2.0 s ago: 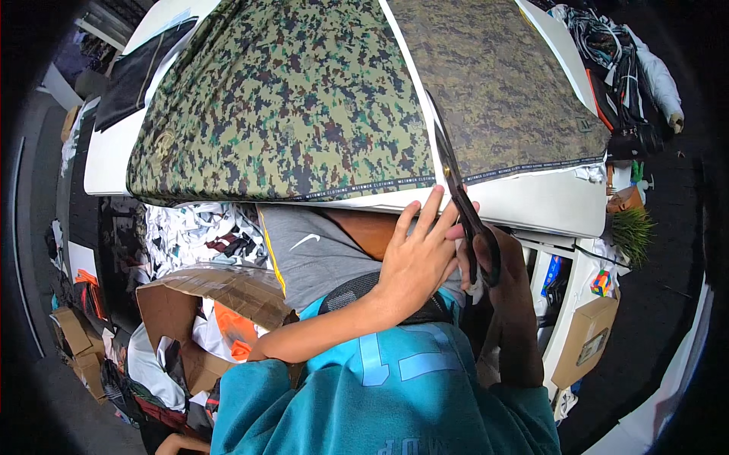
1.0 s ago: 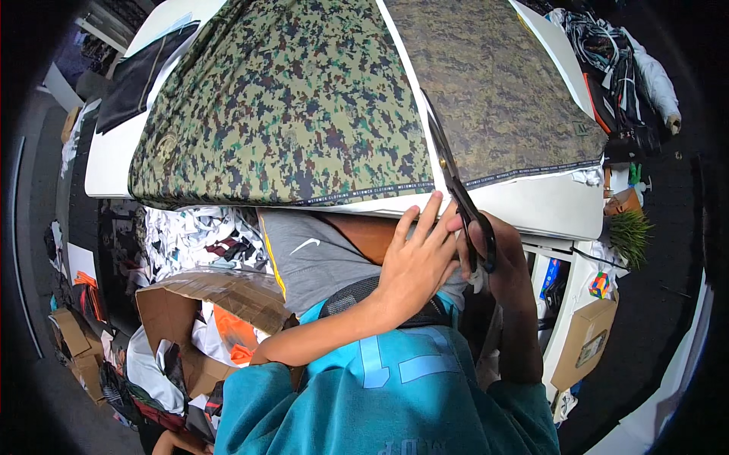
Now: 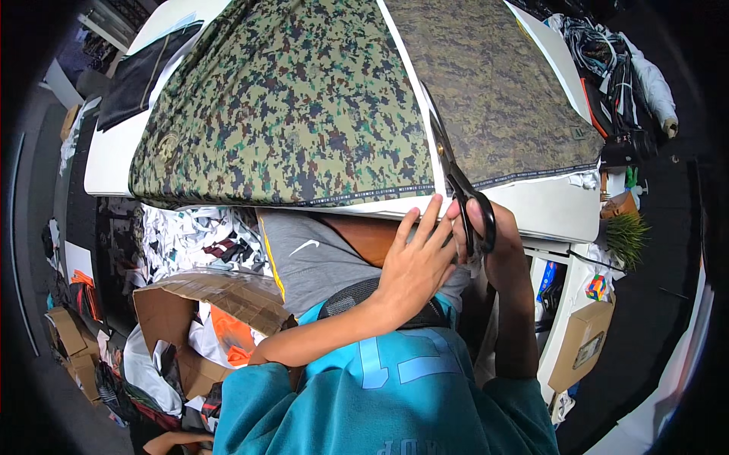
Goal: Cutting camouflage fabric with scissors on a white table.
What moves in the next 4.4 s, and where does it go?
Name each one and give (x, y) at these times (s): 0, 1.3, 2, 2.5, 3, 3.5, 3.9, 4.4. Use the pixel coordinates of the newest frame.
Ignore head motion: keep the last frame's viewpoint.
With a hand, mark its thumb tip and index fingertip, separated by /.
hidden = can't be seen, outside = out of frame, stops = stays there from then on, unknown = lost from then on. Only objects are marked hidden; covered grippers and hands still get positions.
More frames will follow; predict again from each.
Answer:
large black tailor's scissors: (444, 152) (437, 125) (435, 123) (431, 112) (429, 104) (430, 100) (426, 93) (424, 88)
left hand: (451, 261)/(452, 233) (451, 263)/(456, 237) (448, 265)/(459, 231) (449, 264)/(467, 220) (451, 262)/(468, 224) (449, 264)/(470, 218) stops
right hand: (466, 207)/(448, 221) (467, 164)/(441, 182) (457, 171)/(440, 184) (453, 149)/(433, 167) (456, 142)/(434, 162) (453, 133)/(433, 152) (447, 124)/(428, 144) (445, 116)/(429, 137)

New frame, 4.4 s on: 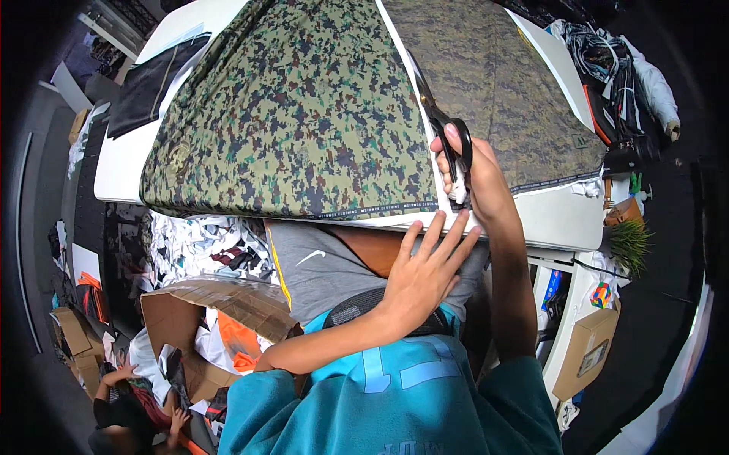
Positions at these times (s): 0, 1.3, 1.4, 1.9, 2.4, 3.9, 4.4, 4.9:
large black tailor's scissors: (427, 102) (422, 85) (420, 83) (420, 76) (420, 69) (499, 57) (509, 37) (502, 28)
camouflage and orange printed fabric: (366, 102) (366, 102) (366, 102) (366, 102) (366, 102) (366, 102) (357, 69) (346, 40)
right hand: (447, 130)/(433, 151) (442, 104)/(428, 128) (438, 102)/(426, 126) (438, 91)/(427, 116) (437, 85)/(426, 109) (516, 107)/(492, 118) (528, 65)/(500, 83) (485, 83)/(490, 72)

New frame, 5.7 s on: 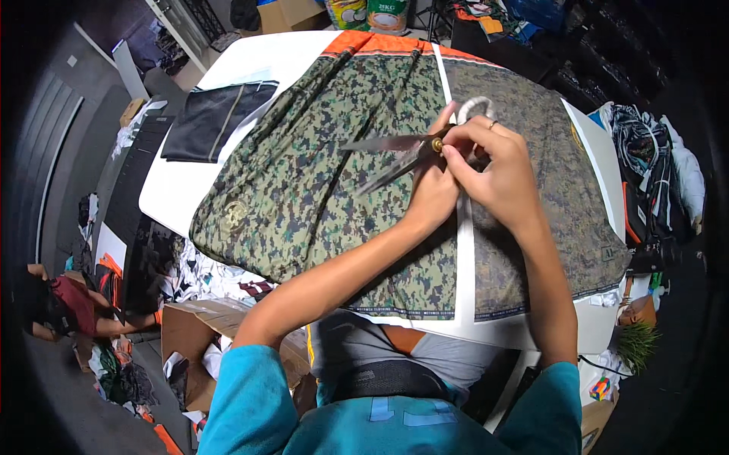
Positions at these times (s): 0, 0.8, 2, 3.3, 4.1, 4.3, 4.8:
large black tailor's scissors: (433, 146) (415, 147) (393, 102) (583, 225) (542, 250) (482, 289) (512, 288)
camouflage and orange printed fabric: (404, 119) (404, 119) (404, 119) (415, 149) (437, 169) (435, 177) (433, 188)
left hand: (468, 152)/(450, 107) (444, 151)/(433, 102) (405, 103)/(428, 118) (170, 258)/(176, 264) (407, 344)/(408, 331) (406, 370)/(406, 359) (467, 308)/(487, 260)
right hand: (452, 159)/(452, 148) (429, 164)/(435, 151) (428, 176)/(440, 148) (564, 274)/(587, 257) (520, 305)/(531, 283) (499, 340)/(514, 318) (549, 340)/(503, 347)

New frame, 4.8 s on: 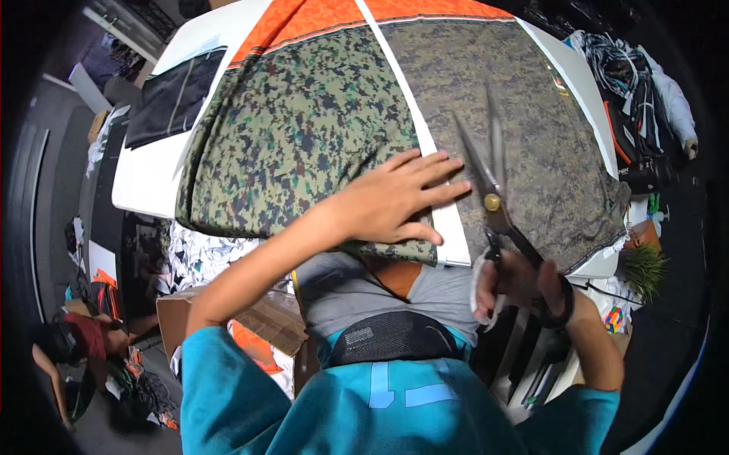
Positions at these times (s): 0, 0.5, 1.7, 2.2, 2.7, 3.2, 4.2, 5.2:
large black tailor's scissors: (492, 204) (457, 170) (438, 139) (436, 136) (433, 131) (432, 127) (426, 108) (417, 91)
left hand: (446, 237)/(461, 180) (450, 259)/(473, 207) (452, 252)/(470, 213) (452, 252)/(472, 212) (455, 252)/(474, 211) (457, 251)/(474, 212) (457, 253)/(479, 207) (458, 253)/(484, 204)
right hand: (548, 261)/(494, 278) (478, 208)/(485, 252) (449, 165)/(470, 220) (445, 160)/(470, 219) (443, 154)/(469, 211) (444, 148)/(474, 209) (433, 127)/(467, 183) (423, 107)/(456, 157)

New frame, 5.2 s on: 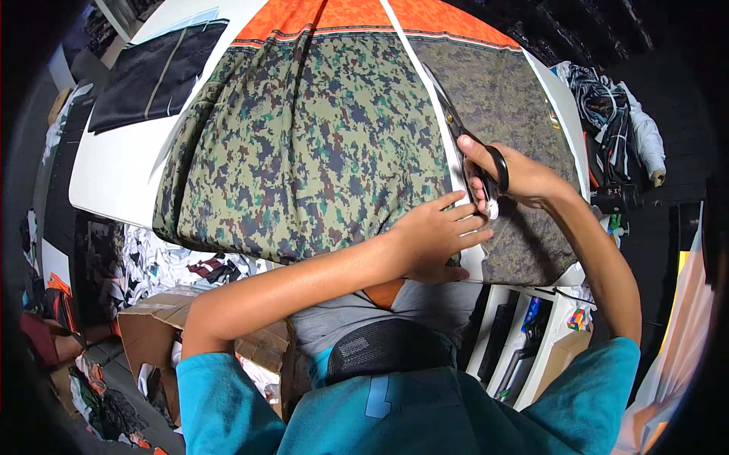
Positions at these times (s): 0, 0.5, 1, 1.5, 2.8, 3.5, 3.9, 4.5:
large black tailor's scissors: (452, 119) (450, 111) (446, 103) (442, 98) (434, 71) (432, 69) (443, 89) (544, 100)
right hand: (459, 138)/(478, 188) (455, 131)/(475, 177) (453, 119)/(472, 164) (447, 111)/(465, 153) (435, 82)/(452, 120) (433, 83)/(449, 119) (456, 100)/(461, 140) (537, 133)/(526, 145)

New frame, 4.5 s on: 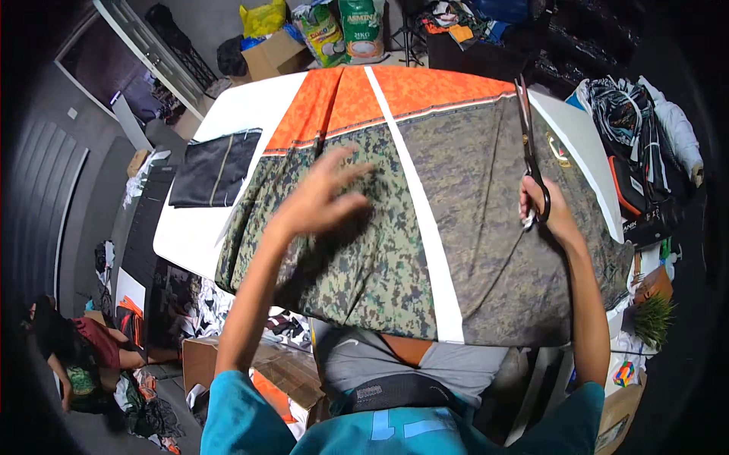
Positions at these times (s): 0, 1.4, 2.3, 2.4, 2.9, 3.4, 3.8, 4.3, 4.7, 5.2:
large black tailor's scissors: (527, 142) (581, 179) (566, 166) (568, 168) (515, 111) (556, 137) (596, 170) (608, 168) (568, 150) (523, 122)
camouflage and orange printed fabric: (393, 188) (378, 189) (376, 190) (378, 205) (365, 171) (402, 180) (457, 150) (427, 122) (448, 133) (387, 218)
left hand: (357, 199)/(362, 165) (272, 272)/(264, 240) (349, 219)/(348, 197) (377, 191)/(376, 169) (382, 94)/(379, 83) (374, 90)/(378, 71) (450, 211)/(469, 187) (331, 84)/(315, 70) (207, 123)/(204, 123) (214, 288)/(216, 270)
right hand: (525, 182)/(521, 197) (583, 220)/(588, 208) (572, 212)/(579, 192) (570, 204)/(576, 184) (539, 138)/(543, 128) (550, 96)/(559, 97) (597, 143)/(582, 151) (601, 169)/(595, 181) (554, 180)/(573, 180) (531, 165)/(551, 154)

